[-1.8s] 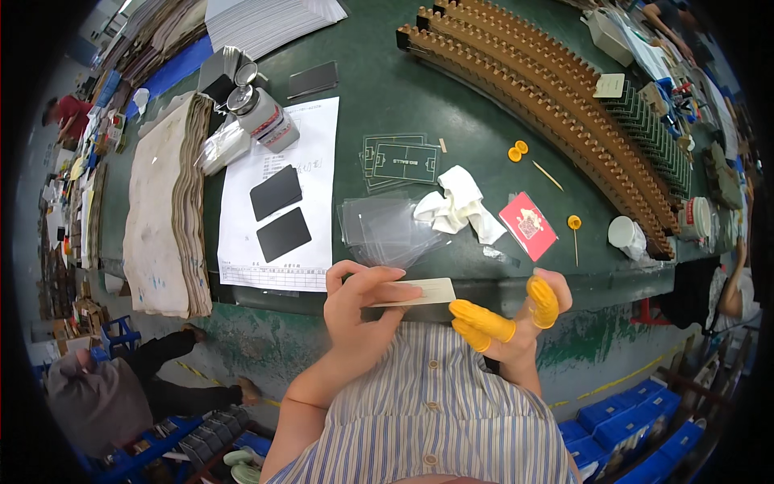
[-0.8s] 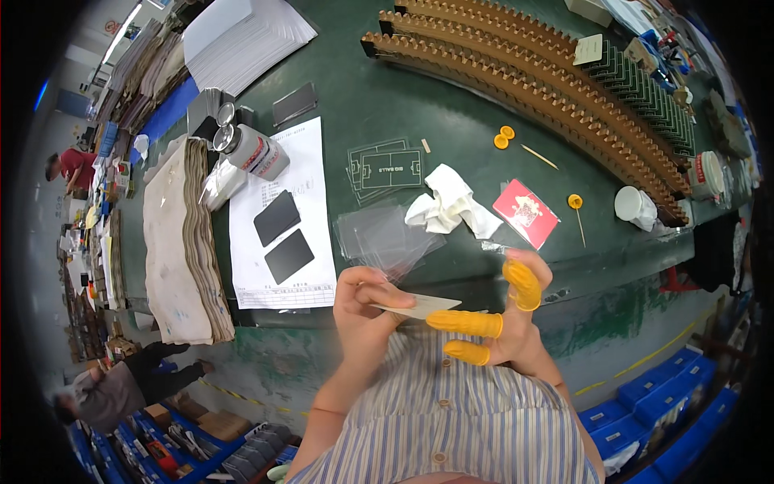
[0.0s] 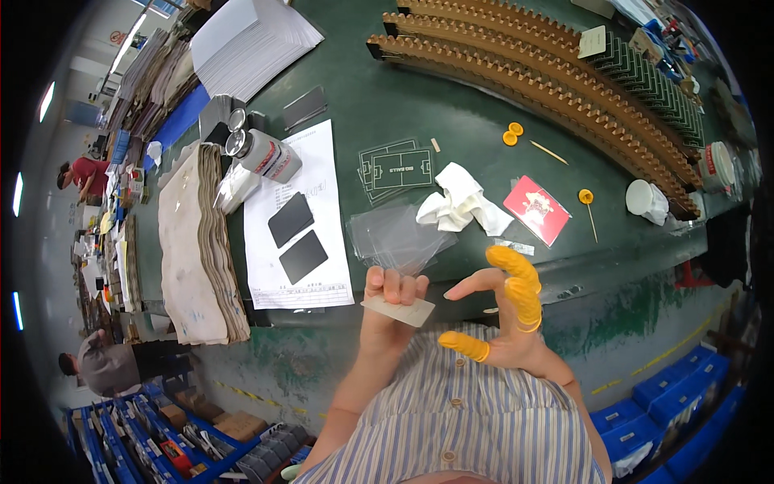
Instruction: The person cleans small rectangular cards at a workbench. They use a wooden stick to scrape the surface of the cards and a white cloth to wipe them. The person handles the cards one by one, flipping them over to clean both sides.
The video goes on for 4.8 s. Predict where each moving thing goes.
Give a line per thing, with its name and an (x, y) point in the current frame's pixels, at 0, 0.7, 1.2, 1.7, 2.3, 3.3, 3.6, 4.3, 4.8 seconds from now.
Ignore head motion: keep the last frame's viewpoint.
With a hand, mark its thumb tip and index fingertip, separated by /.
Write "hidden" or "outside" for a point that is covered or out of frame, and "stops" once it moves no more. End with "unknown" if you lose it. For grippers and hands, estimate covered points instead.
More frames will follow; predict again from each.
green soccer-field card with cream back: (399, 310) (424, 291) (442, 301) (436, 308) (445, 306) (459, 307) (456, 301) (442, 307) (460, 309)
left hand: (394, 305)/(375, 281) (424, 304)/(397, 261) (441, 303)/(419, 283) (455, 306)/(450, 297) (456, 312)/(431, 305) (455, 308)/(451, 303) (455, 303)/(441, 303) (449, 306)/(432, 303) (461, 314)/(450, 293)
right hand: (446, 343)/(496, 274) (443, 333)/(465, 279) (457, 310)/(478, 274) (459, 319)/(463, 282) (478, 303)/(545, 234) (471, 327)/(480, 299) (477, 330)/(493, 294) (477, 319)/(480, 304) (533, 225)/(548, 192)

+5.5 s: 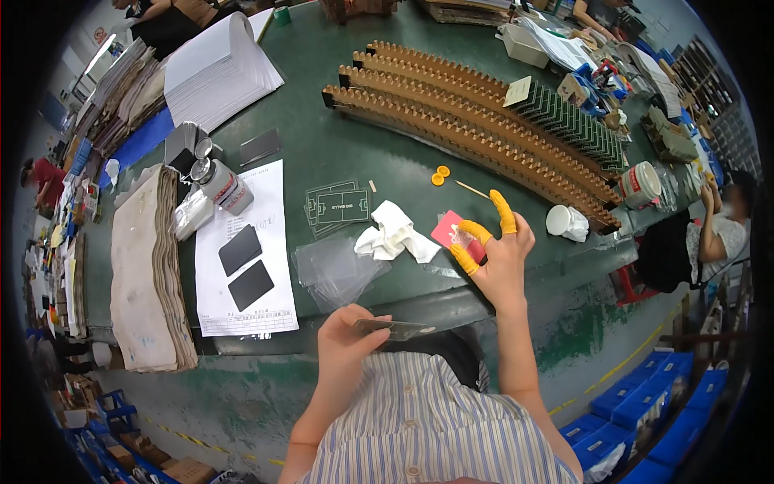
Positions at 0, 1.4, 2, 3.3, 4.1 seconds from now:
green soccer-field card with cream back: (394, 328) (411, 313) stops
left hand: (386, 332)/(366, 329) (416, 326)/(407, 320) (416, 333)/(409, 326) (412, 328)/(401, 326) (414, 326)/(400, 325)
right hand: (458, 248)/(469, 228) (429, 352)/(442, 321) (423, 353)/(431, 332) (427, 342)/(430, 318) (411, 348)/(419, 324)

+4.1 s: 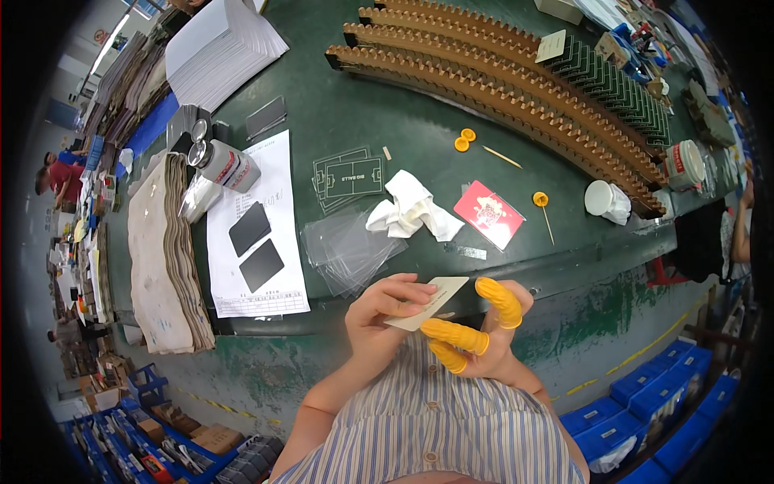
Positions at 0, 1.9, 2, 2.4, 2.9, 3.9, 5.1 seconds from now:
green soccer-field card with cream back: (427, 302) (409, 306) (409, 306) (416, 299) (417, 298) (418, 301) (420, 307)
left hand: (430, 314)/(414, 314) (407, 321)/(411, 311) (408, 321)/(410, 312) (412, 313)/(407, 311) (416, 309)/(405, 312) (414, 311)/(402, 315) (410, 314)/(399, 321)
right hand: (426, 338)/(434, 315) (441, 328)/(449, 311) (442, 327)/(440, 316) (432, 335)/(452, 308) (430, 332)/(446, 301) (425, 335)/(448, 298) (438, 325)/(438, 310)

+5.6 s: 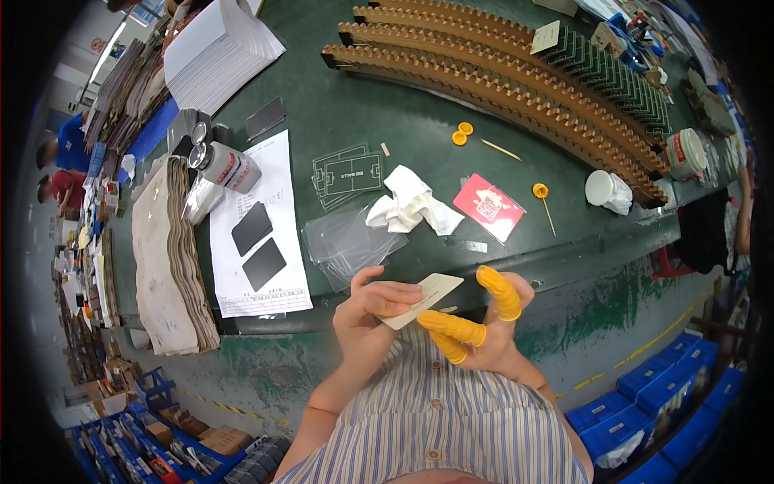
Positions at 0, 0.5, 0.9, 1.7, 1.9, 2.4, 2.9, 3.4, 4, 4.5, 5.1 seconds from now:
right hand: (432, 326)/(448, 289) (430, 329)/(427, 312) (435, 324)/(439, 298) (435, 323)/(430, 306) (436, 325)/(429, 309) (422, 335)/(414, 323) (419, 335)/(416, 320) (420, 332)/(412, 316) (423, 330)/(439, 295) (424, 328)/(423, 310) (436, 326)/(433, 308)

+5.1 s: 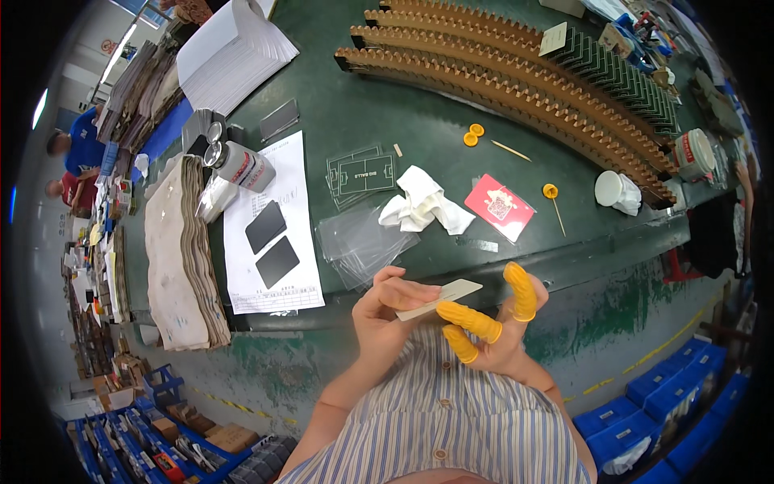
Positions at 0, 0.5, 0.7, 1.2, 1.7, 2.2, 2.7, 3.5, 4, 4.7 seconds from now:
green soccer-field card with cream back: (439, 299) (444, 297) (446, 295) (463, 277) (485, 279) (486, 298) (470, 309) (469, 293) (445, 288) (399, 287)
left hand: (436, 308)/(412, 310) (440, 304)/(416, 309) (439, 304)/(419, 308) (459, 285)/(433, 286) (480, 286)/(459, 281) (483, 305)/(458, 292) (469, 315)/(440, 303) (470, 292)/(448, 267) (451, 283)/(433, 268) (408, 285)/(389, 237)
right hand: (446, 324)/(443, 305) (446, 330)/(447, 307) (438, 331)/(442, 306) (457, 320)/(471, 294) (503, 303)/(582, 247) (508, 328)/(575, 276) (498, 336)/(510, 326) (531, 305)/(577, 266) (514, 260)/(531, 230) (432, 185)/(439, 179)

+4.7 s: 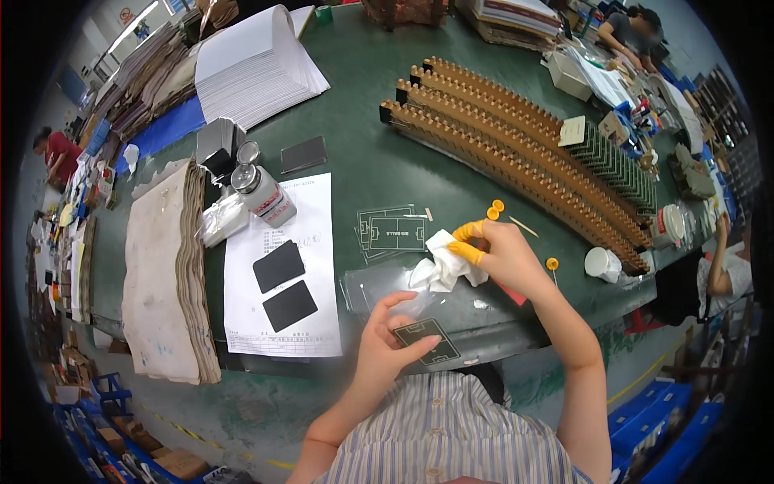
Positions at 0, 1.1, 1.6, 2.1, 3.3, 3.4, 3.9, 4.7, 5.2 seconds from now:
green soccer-field card with cream back: (426, 344) (424, 350) (431, 353) (422, 344) (399, 334) (402, 334) (429, 327) (434, 329) (437, 332)
white wiping cloth: (446, 263) (469, 303) (455, 316) (402, 204) (279, 200) (341, 263) (432, 321) (437, 306) (445, 302)
left hand: (436, 342)/(417, 297) (436, 347)/(419, 301) (443, 348)/(427, 302) (425, 341)/(418, 306) (381, 332)/(395, 308) (394, 347)/(397, 307) (436, 367)/(417, 294) (439, 361)/(401, 285) (442, 364)/(406, 286)
right hand: (457, 252)/(459, 246) (477, 310)/(470, 299) (474, 324)/(462, 321) (429, 223)/(403, 203) (319, 204)/(293, 201) (387, 272)/(352, 260) (469, 336)/(444, 327) (470, 321)/(449, 312) (475, 315)/(457, 303)

